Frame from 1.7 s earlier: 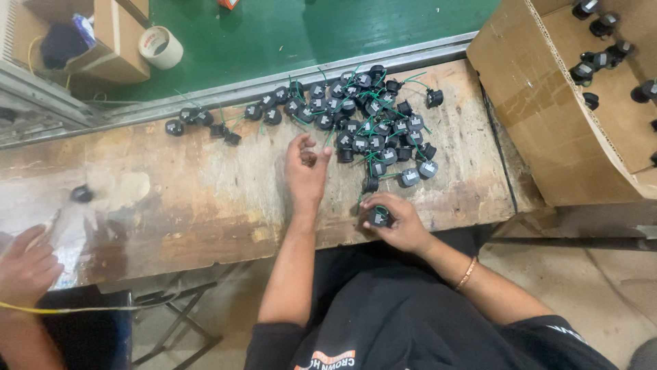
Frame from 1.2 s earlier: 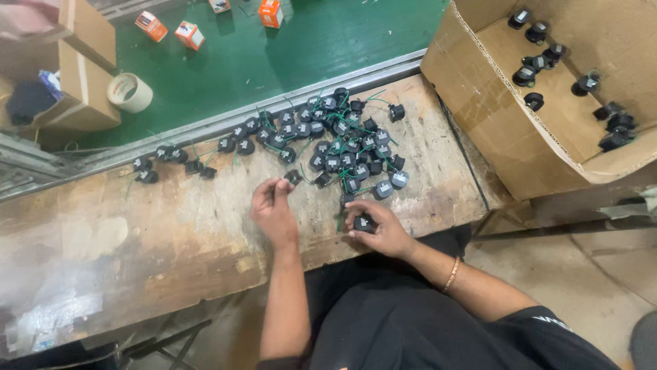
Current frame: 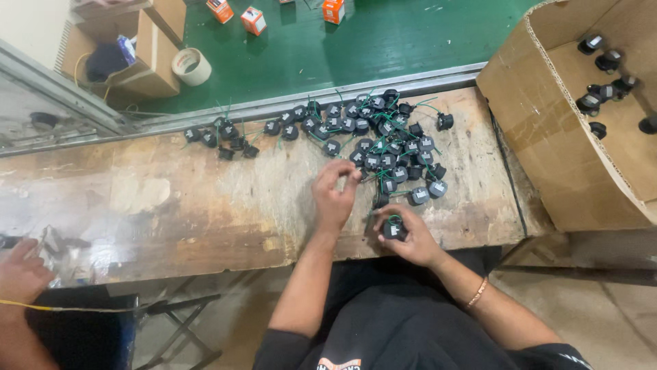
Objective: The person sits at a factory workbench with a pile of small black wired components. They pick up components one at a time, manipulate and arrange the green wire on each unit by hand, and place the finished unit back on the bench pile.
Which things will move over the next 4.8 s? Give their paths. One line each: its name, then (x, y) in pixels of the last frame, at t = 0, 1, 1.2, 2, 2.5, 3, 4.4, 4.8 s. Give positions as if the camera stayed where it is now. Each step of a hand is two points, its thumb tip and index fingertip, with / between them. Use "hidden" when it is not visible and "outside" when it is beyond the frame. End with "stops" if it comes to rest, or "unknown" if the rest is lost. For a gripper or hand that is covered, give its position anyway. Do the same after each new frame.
black component with green wire: (393, 228) (394, 224) (391, 234) (402, 238) (405, 234) (404, 236) (418, 227) (412, 238)
black component with green wire: (332, 148) (332, 148) (332, 148) (332, 148) (386, 222) (389, 226) (403, 214) (399, 225)
black component with green wire: hidden (364, 183) (364, 183) (364, 183) (364, 183) (364, 183) (386, 233) (381, 234)
left hand: (362, 176)/(356, 168) (381, 224)/(379, 215) (391, 220)/(387, 211) (334, 175)/(321, 166) (371, 212)/(372, 207) (380, 232)/(374, 223) (378, 218)/(376, 211) (384, 224)/(369, 218)
right hand: (380, 239)/(379, 215) (381, 241)/(382, 215) (384, 247)/(382, 227) (378, 246)/(390, 236) (382, 243)/(385, 208) (379, 245)/(381, 224) (396, 239)/(390, 213) (387, 242)/(388, 220)

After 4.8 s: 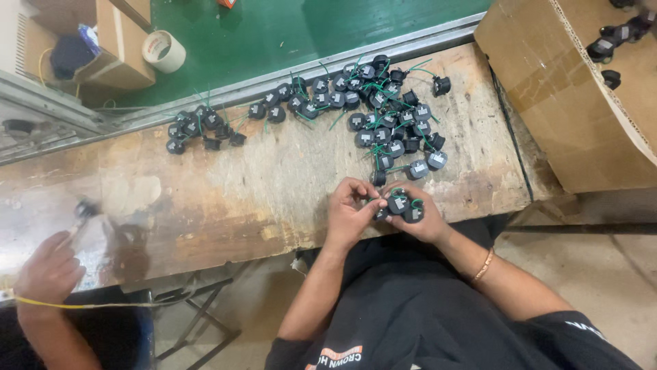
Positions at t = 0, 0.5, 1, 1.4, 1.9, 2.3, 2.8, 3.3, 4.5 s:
black component with green wire: (414, 213) (424, 200) (426, 182) (429, 177) (424, 195) (433, 194) (426, 201) (576, 149) hidden
black component with green wire: (398, 202) (410, 190) (410, 193) (411, 187) (416, 179) (428, 178) (421, 185) (552, 121) hidden
black component with green wire: (381, 212) (399, 205) (411, 205) hidden hidden hidden hidden hidden hidden
black component with green wire: (363, 139) (363, 139) (365, 140) (328, 154) (398, 193) (405, 191) (398, 199) (534, 137) hidden
black component with green wire: hidden hidden hidden (362, 144) (362, 144) (362, 144) (362, 144) hidden (401, 201)
left hand: (384, 201)/(368, 196) (400, 202)/(395, 189) (357, 145)/(361, 126) (339, 150)/(331, 141) (397, 180)/(396, 172) (390, 189)/(391, 183) (386, 188)/(377, 178) (372, 164)/(376, 132) (397, 196)/(403, 190)
right hand: (389, 219)/(388, 196) (401, 213)/(401, 184) (427, 196)/(411, 174) (429, 191)/(416, 169) (404, 205)/(405, 175) (409, 203)/(416, 170) (398, 211)/(411, 180) (523, 155)/(569, 128) (389, 210)/(389, 197)

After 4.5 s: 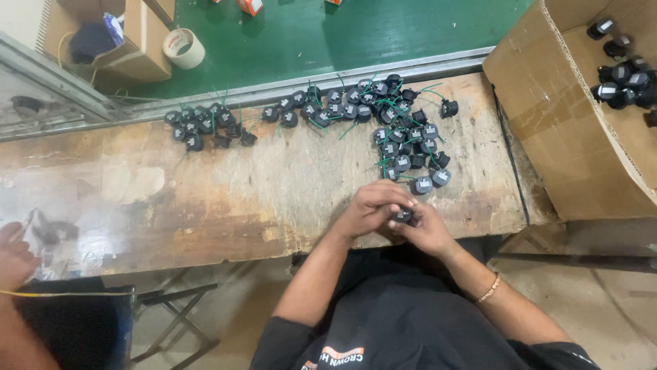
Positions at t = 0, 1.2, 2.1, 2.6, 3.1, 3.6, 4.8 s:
black component with green wire: (381, 135) (381, 135) (408, 214) (399, 221) (402, 221) (413, 210) (415, 210)
black component with green wire: (385, 191) (385, 191) (385, 191) (385, 191) (385, 191) (385, 191) (368, 178)
left hand: (402, 209)/(408, 204) (363, 154)/(364, 140) (405, 198)/(413, 193) (406, 206)/(396, 200) (411, 218)/(402, 207) (388, 177)/(376, 173) (371, 183)/(367, 175)
right hand: (391, 224)/(391, 211) (391, 228)/(391, 211) (393, 222)/(396, 205) (387, 228)/(393, 210) (389, 228)/(393, 213) (400, 220)/(405, 192) (403, 221)/(399, 205)

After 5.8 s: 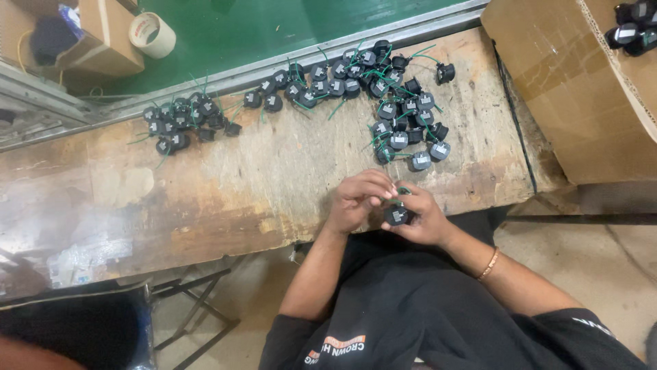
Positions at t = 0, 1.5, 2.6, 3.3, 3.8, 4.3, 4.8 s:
black component with green wire: (397, 215) (395, 210) (417, 199) (408, 206) (400, 209) (406, 211) (411, 213)
cluster of black wired components: (187, 119) (187, 119) (187, 119) (183, 119) (247, 107) (337, 102) (340, 102)
small group of black wired components: (281, 90) (281, 90) (328, 116) (346, 141) (346, 141) hidden hidden
left hand: (381, 202)/(388, 198) (401, 204)/(385, 198) (343, 135)/(331, 104) (148, 106)/(120, 101) (269, 115)/(244, 87) (349, 131)/(338, 106) (240, 116)/(208, 109)
right hand: (384, 227)/(384, 203) (384, 218)/(389, 201) (395, 209)/(401, 195) (385, 215)/(397, 201) (378, 219)/(388, 205) (384, 220)/(395, 207) (387, 225)/(399, 211)

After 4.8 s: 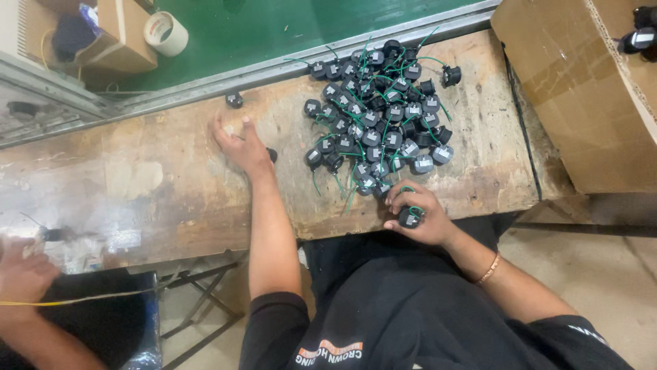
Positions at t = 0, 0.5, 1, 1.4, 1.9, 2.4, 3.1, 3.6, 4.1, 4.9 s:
black component with green wire: (410, 217) (407, 217) (409, 217) (421, 206) (411, 211) (411, 215) (412, 217) (414, 215) (416, 214) (428, 206)
black component with green wire: (270, 155) (305, 150) (305, 154) (311, 158) (342, 190) (393, 212) (390, 215) (392, 213) (393, 211) (407, 202)
black component with green wire: (234, 100) (234, 100) (234, 100) (234, 100) (234, 100) (234, 100) (234, 100) (257, 153) (275, 163) (339, 179)
left hand: (245, 115)/(215, 107) (312, 106)/(304, 86) (314, 151)/(308, 138) (301, 150)/(299, 144) (334, 176)/(329, 172) (387, 214)/(388, 204) (313, 179)/(305, 175) (259, 174)/(247, 171) (267, 168)/(263, 163) (331, 178)/(328, 176)
right hand: (385, 227)/(398, 214) (385, 227)/(396, 213) (385, 228)/(397, 216) (393, 217)/(406, 208) (386, 221)/(384, 192) (388, 224)/(390, 204) (387, 227)/(384, 207) (387, 227)/(384, 207) (390, 227)/(385, 205) (403, 220)/(394, 202)

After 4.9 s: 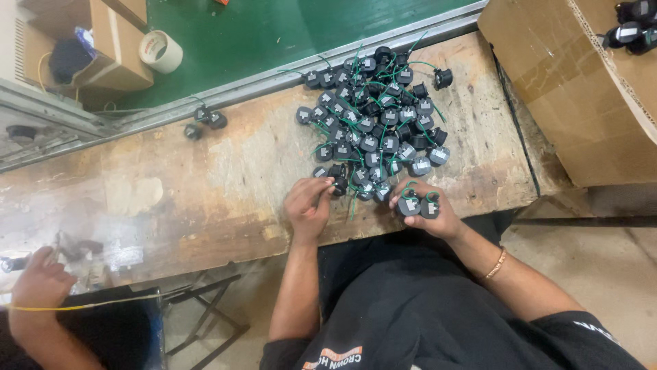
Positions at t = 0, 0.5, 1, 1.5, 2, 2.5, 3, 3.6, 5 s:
black component with green wire: (429, 208) (431, 205) (434, 196) (430, 209) (438, 195) (442, 190) (444, 185) (443, 185) (438, 189)
black component with green wire: (409, 205) (411, 200) (419, 184) (413, 200) (423, 182) (430, 177) stops
black component with green wire: (339, 185) (344, 192) (396, 193) (401, 214) (407, 195) (412, 193) (417, 185) (416, 187) (421, 176)
black component with green wire: (319, 173) (319, 173) (319, 173) (319, 173) (319, 173) (323, 187) (275, 190) (272, 202) (403, 201)
left hand: (331, 185)/(328, 183) (329, 194)/(309, 185) (405, 183)/(398, 174) (405, 203)/(390, 196) (317, 176)/(311, 158) (335, 186)/(323, 168) (293, 192)/(291, 181) (290, 194)/(272, 200) (395, 207)/(391, 196)
right hand: (406, 222)/(395, 205) (408, 217)/(398, 200) (414, 205)/(404, 175) (406, 220)/(403, 192) (414, 207)/(408, 178) (422, 201)/(415, 172) (428, 195)/(418, 168) (430, 194)/(419, 167) (415, 201)/(417, 170)

